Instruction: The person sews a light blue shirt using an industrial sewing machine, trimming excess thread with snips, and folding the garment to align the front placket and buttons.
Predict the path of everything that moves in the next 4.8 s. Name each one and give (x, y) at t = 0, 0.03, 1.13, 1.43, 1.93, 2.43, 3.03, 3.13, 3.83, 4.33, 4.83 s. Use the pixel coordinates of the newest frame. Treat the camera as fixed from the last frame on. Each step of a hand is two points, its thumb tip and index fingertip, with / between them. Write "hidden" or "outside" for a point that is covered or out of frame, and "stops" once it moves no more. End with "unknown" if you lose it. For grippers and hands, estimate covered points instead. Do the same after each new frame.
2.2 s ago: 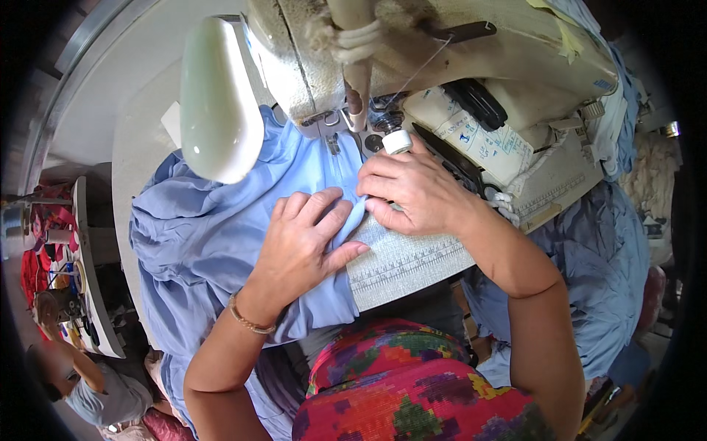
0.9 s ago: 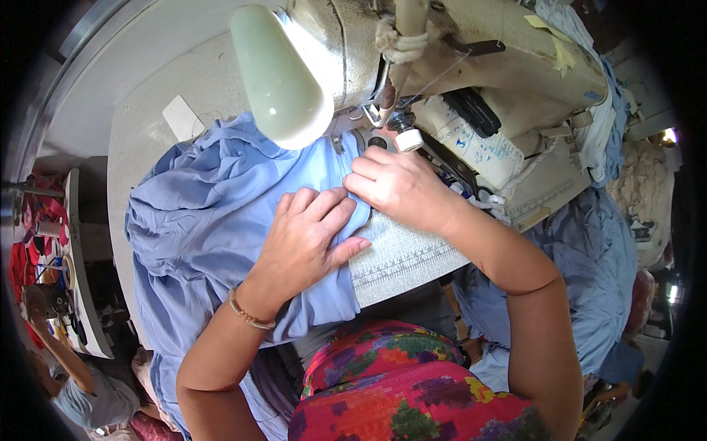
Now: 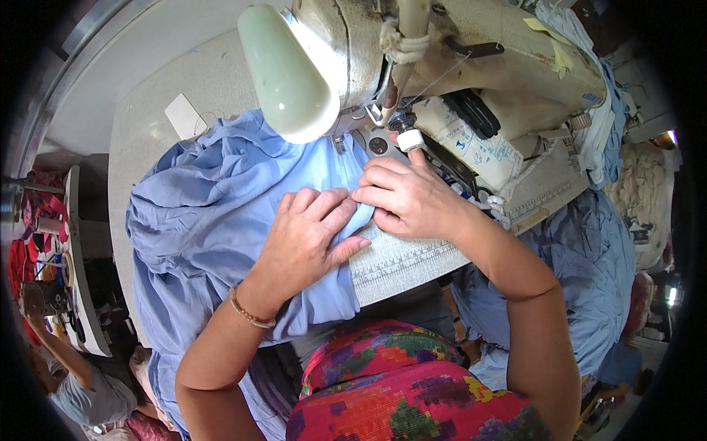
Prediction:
left hand: (363, 246)/(354, 204) (363, 246)/(354, 204) (359, 243)/(346, 189) (360, 241)/(348, 192) (360, 241)/(347, 195) (361, 241)/(345, 194) (362, 241)/(347, 194) (361, 241)/(347, 194) (363, 242)/(349, 193) (365, 244)/(344, 189) (364, 239)/(345, 187)
right hand: (377, 208)/(364, 199) (378, 208)/(364, 199) (378, 214)/(362, 196) (377, 212)/(369, 195) (383, 188)/(376, 172) (373, 169)/(377, 143) (380, 168)/(369, 161) (384, 168)/(373, 162) (368, 200)/(355, 184) (371, 198)/(357, 186) (375, 197)/(357, 185)

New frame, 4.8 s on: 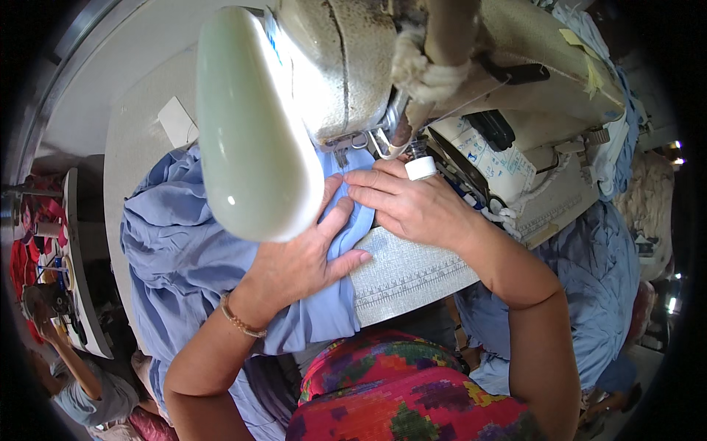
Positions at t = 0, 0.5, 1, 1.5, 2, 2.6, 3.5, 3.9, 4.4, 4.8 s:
left hand: (365, 257)/(346, 201) (369, 251)/(347, 191) (366, 244)/(344, 189) (362, 248)/(344, 198) (364, 249)/(347, 197) (366, 251)/(348, 198) (365, 242)/(345, 189) stops
right hand: (377, 211)/(359, 199) (375, 199)/(357, 186) (373, 194)/(353, 179) (374, 206)/(357, 193) (377, 200)/(354, 188) (378, 201)/(354, 186) (375, 189)/(354, 174) (355, 164)/(356, 155) (353, 154)/(356, 143) (350, 152)/(356, 138)

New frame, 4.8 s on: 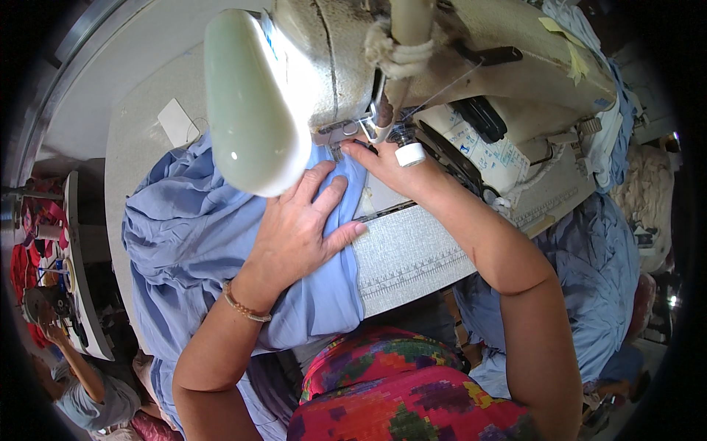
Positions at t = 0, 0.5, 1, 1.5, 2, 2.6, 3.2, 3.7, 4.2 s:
left hand: (362, 230)/(341, 182) (360, 222)/(339, 174) (358, 216)/(337, 169) (353, 215)/(339, 174) (341, 209)/(339, 176) (338, 206)/(336, 172) stops
right hand: (346, 148)/(352, 135) (346, 142)/(348, 128) (345, 137)/(346, 123) (349, 146)/(351, 130) (348, 144)/(352, 128) (348, 140)/(348, 128) (464, 147)/(467, 130) (534, 154)/(538, 138) (538, 153)/(547, 134)

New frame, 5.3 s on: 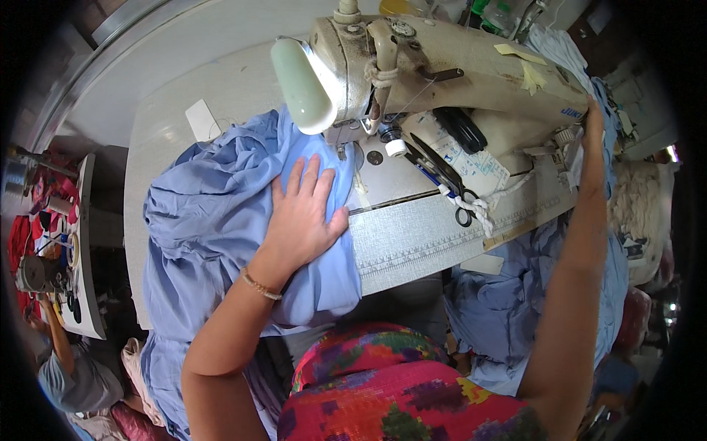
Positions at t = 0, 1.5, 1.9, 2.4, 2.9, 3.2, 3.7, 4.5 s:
light blue shirt: (249, 215) (251, 221) (249, 220) (256, 221) (263, 228) (265, 229) (260, 238) (255, 244)
blue-handled thread snips: (433, 179) (367, 189) (362, 195) (388, 211) (374, 204) (368, 202) (420, 184) (420, 184)
left hand: (337, 213)/(326, 173) (344, 170)/(344, 178) (345, 170)/(345, 176) (326, 179)/(343, 156) (321, 244)/(328, 232) (325, 246)/(330, 234) (325, 272)/(326, 260) (342, 268)/(326, 248)
right hand: (588, 94)/(581, 93) (360, 207)/(365, 199) (358, 211)/(362, 204) (387, 232)/(391, 214) (384, 210)/(387, 201) (379, 206)/(383, 201) (382, 260)/(376, 237) (366, 302)/(358, 289)

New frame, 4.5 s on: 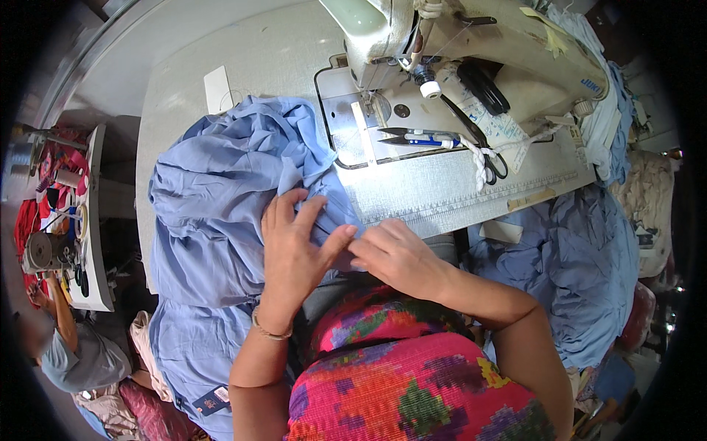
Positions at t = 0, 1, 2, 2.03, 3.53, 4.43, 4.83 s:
light blue shirt: (243, 198) (244, 204) (254, 202) (255, 202) (253, 208) stops
left hand: (335, 226)/(319, 204) (322, 225)/(316, 201) (340, 227)/(326, 197) (348, 236)/(333, 210) (324, 236)/(329, 240) (346, 239)/(350, 228) (350, 237)/(363, 231)
right hand: (361, 264)/(353, 249) (353, 253)/(358, 236) (387, 208)/(362, 198) (388, 207)/(363, 197) (382, 233)/(373, 204) (368, 234)/(363, 198) (372, 235)/(365, 219)

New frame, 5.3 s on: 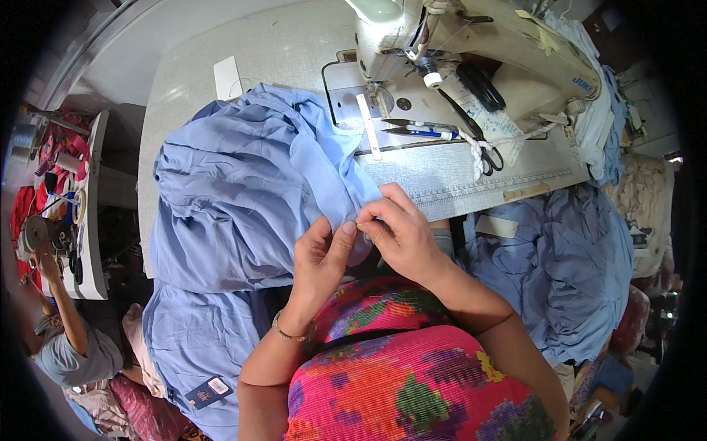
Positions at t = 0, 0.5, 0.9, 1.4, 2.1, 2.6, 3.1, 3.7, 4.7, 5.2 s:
left hand: (348, 226)/(354, 228) (343, 218)/(354, 221) (346, 222)/(344, 237) (346, 229)/(349, 226) (355, 241)/(359, 232) (362, 252)/(355, 228) (364, 268)/(358, 254) (355, 239)/(353, 238) (349, 237)/(350, 237) (348, 237)/(349, 237)
right hand: (360, 226)/(367, 217) (387, 203)/(386, 202) (361, 234)/(368, 224) (360, 224)/(358, 189) (363, 230)/(360, 206) (362, 250)/(359, 221) (370, 223)/(365, 215) (364, 225)/(365, 209) (364, 240)/(359, 217) (358, 241)/(354, 218)

